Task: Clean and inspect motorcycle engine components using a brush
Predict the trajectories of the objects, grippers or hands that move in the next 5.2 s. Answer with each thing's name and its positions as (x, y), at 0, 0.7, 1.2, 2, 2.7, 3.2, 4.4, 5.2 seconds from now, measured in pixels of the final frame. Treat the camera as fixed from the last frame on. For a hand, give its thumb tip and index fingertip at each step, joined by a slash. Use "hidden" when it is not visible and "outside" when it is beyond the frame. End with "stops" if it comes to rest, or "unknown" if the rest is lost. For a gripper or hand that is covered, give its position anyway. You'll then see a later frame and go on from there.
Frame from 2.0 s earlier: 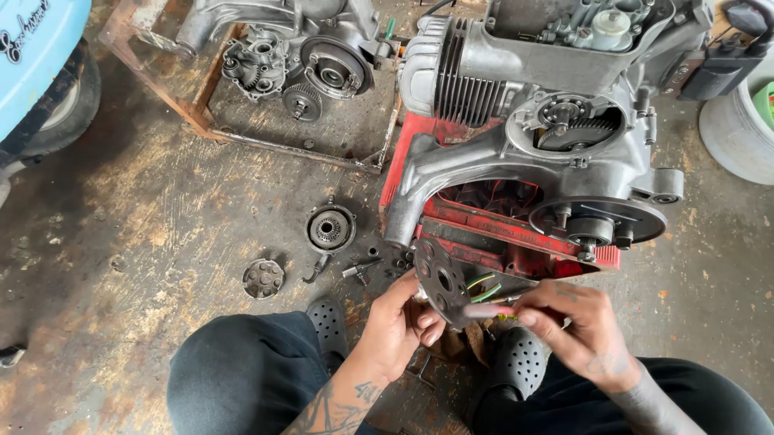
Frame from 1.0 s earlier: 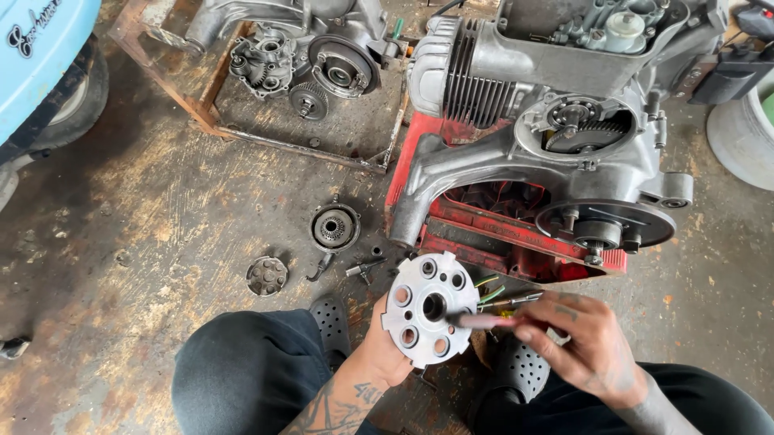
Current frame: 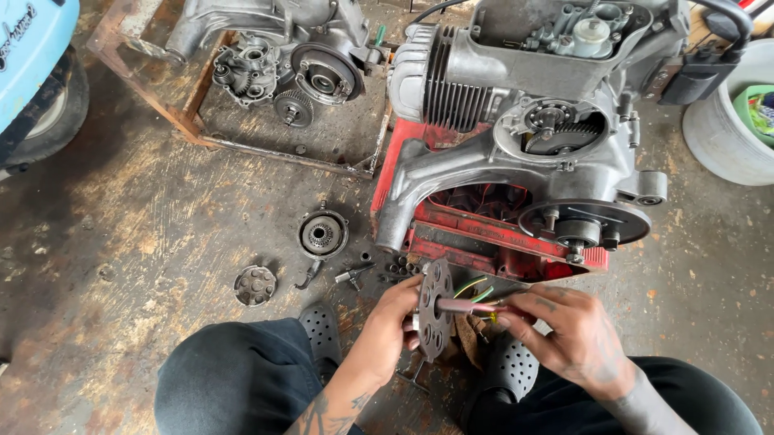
round metal clutch plate with holes and hub: (434, 309) (446, 311) (442, 306) (419, 293) (421, 313) (438, 319) (402, 298) (409, 304)
red-handled brush: (476, 307) (489, 320) (481, 318) (475, 303) (469, 299) (476, 291) (461, 322) (467, 322)
left hand: (419, 291)/(450, 287) (442, 306)/(434, 310) (438, 300)/(431, 304) (404, 296)/(418, 291) (424, 302)/(453, 286) (435, 297)/(461, 303) (415, 296)/(428, 269) (414, 309)/(422, 276)
right hand: (503, 324)/(510, 305) (500, 340)/(500, 313) (490, 326)/(480, 327) (498, 318)/(491, 325) (488, 318)/(489, 301) (496, 309)/(495, 293) (485, 338)/(480, 313) (486, 336)/(482, 313)

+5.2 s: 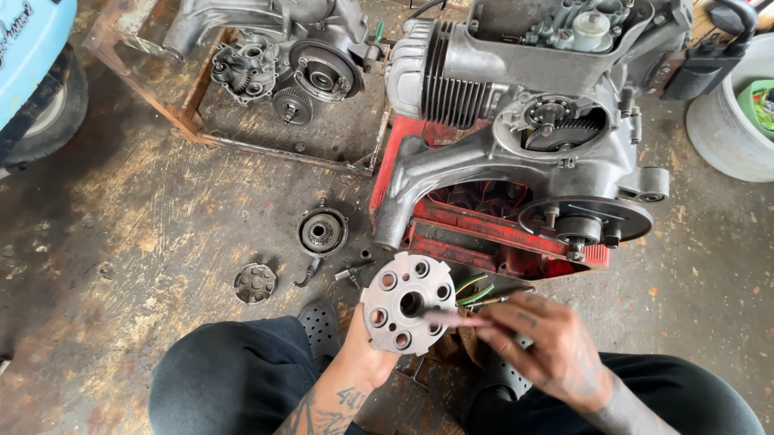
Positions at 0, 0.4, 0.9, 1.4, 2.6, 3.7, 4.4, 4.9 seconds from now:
round metal clutch plate with holes and hub: (409, 303) (419, 309) (431, 302) (426, 301) (423, 297) (445, 299) (456, 305) (455, 306)
red-handled brush: (467, 321) (474, 308) (464, 314) (467, 313) (460, 297) (479, 271) (499, 282) (477, 306)
left hand: (414, 308)/(421, 276) (415, 317)/(420, 281) (420, 281)/(418, 302) (417, 276)/(420, 294) (418, 292)/(437, 294) (455, 310)/(441, 288) (432, 293)/(451, 276) (425, 290)/(453, 283)
right hand: (485, 335)/(481, 312) (490, 325)/(494, 305) (478, 335)/(477, 324) (486, 330)/(482, 324) (479, 311)/(484, 307) (483, 310)/(460, 295) (490, 316)/(476, 309) (502, 309)/(507, 300)

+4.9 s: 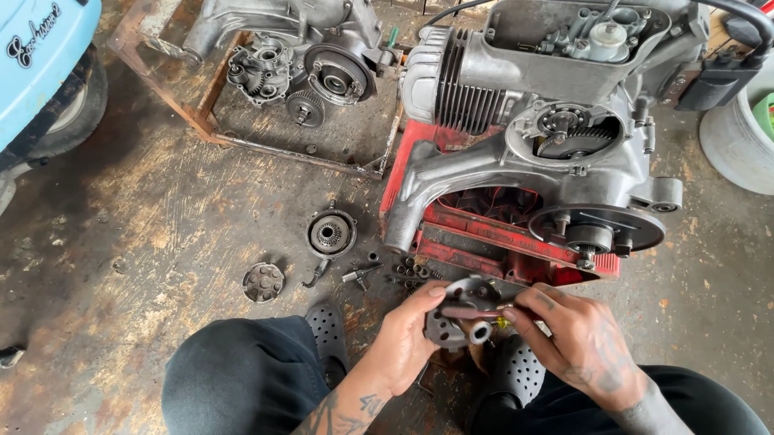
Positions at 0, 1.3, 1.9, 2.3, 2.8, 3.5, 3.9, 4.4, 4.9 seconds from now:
round metal clutch plate with holes and hub: (464, 312) (448, 292) (455, 297) (468, 314) (464, 320) (459, 316) (458, 304) (443, 279) (440, 276)
red-handled brush: (486, 313) (487, 323) (505, 291) (487, 310) (507, 291) (494, 300) (488, 302) (518, 277) (485, 315)
left hand: (434, 294)/(463, 289) (412, 283)/(432, 268) (457, 325)/(456, 276) (472, 348)/(473, 294) (472, 352)/(469, 310) (468, 350)/(468, 300) (464, 336)/(466, 288) (432, 295)/(432, 261) (429, 286)/(431, 253)
right hand: (512, 318)/(517, 309) (512, 325)/(515, 307) (531, 297)/(539, 288) (511, 314)/(518, 298) (532, 294)/(542, 285) (518, 300)/(527, 290) (512, 305)/(522, 291) (534, 295)/(540, 280) (507, 335)/(508, 312)

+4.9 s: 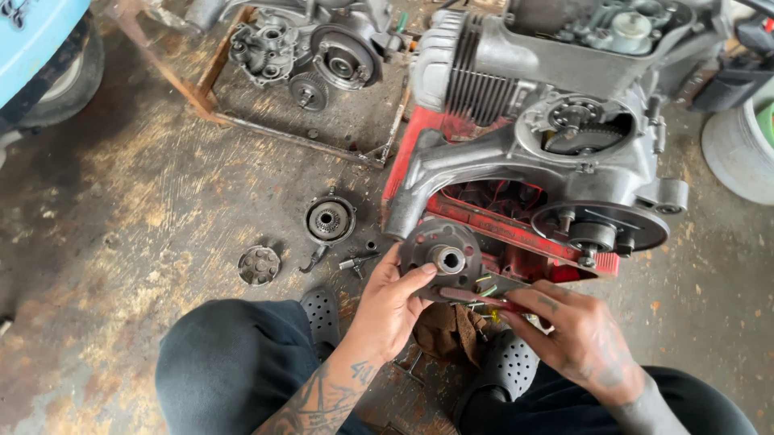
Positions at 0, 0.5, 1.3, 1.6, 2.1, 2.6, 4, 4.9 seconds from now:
round metal clutch plate with holes and hub: (440, 260) (446, 272) (429, 248) (339, 179) (203, 289) (285, 310) (281, 279) (282, 279)
red-handled brush: (486, 300) (507, 294) (521, 280) (535, 265) (478, 324) (466, 343) (500, 356) (507, 350)
left hand: (429, 271)/(431, 236) (442, 285)/(447, 257) (429, 261)/(427, 240) (329, 204)/(317, 149) (187, 303)/(190, 290) (274, 314)/(280, 305) (268, 279)/(271, 278) (269, 276)/(275, 277)
right hand: (507, 321)/(510, 297) (512, 315)/(517, 294) (541, 296)/(542, 281) (537, 278)/(539, 261) (499, 325)/(494, 311) (481, 341)/(477, 333) (513, 360)/(509, 350) (516, 354)/(515, 348)

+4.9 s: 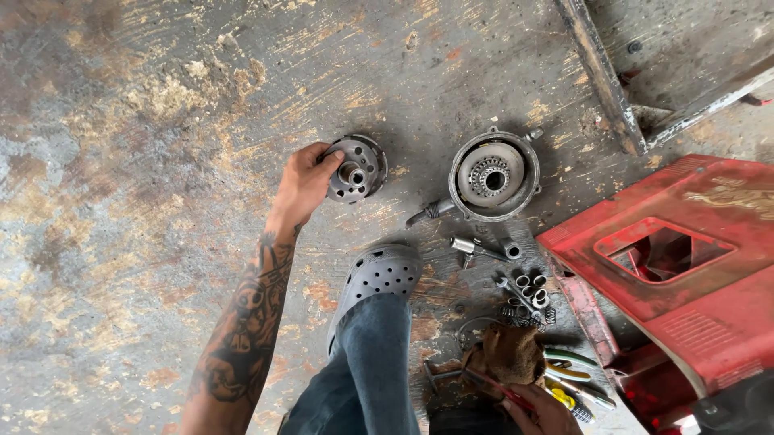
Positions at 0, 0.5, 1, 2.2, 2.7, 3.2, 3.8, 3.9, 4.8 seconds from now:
round metal clutch plate with holes and hub: (352, 170) (360, 186) (350, 174) (361, 169) (362, 169) (361, 166) (359, 162) stops
left hand: (339, 157)/(344, 156) (348, 172)/(350, 167) (336, 158)/(337, 154) (344, 155)/(344, 152) (346, 155)/(344, 150) (347, 157)/(337, 147) (360, 176)/(360, 147) (356, 176)/(359, 150) (352, 178)/(353, 154)
right hand: (508, 407)/(508, 390) (487, 399)/(487, 385) (500, 410)/(500, 396) (509, 410)/(505, 396) stops

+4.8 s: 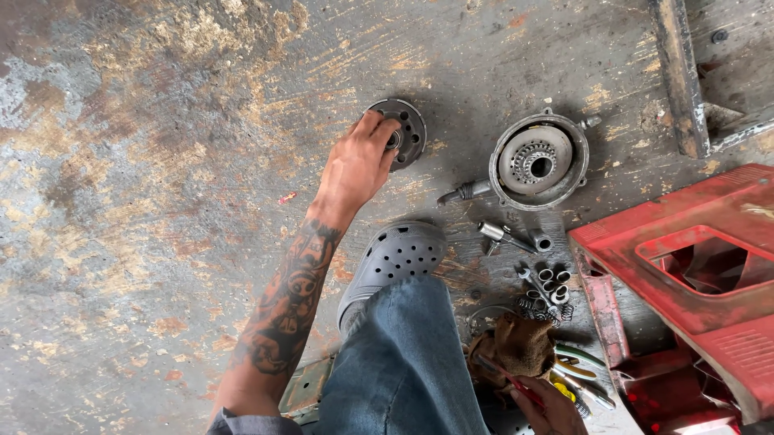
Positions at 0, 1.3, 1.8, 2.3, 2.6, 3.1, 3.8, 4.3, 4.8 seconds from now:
round metal clutch plate with holes and hub: (395, 134) (398, 134) (398, 134) (395, 136) (399, 145) (400, 146) (380, 139) stops
small notched metal clutch basket: (397, 130) (397, 130) (397, 130) (396, 133) (400, 143) (401, 144) (382, 137) stops
left hand: (389, 152)/(394, 125) (396, 149)/(395, 126) (400, 148)/(393, 123) (391, 155)/(394, 113) (409, 157)/(386, 135) (404, 158)/(390, 136) (375, 150)/(385, 138) (378, 153)/(370, 130) (375, 150)/(371, 126)

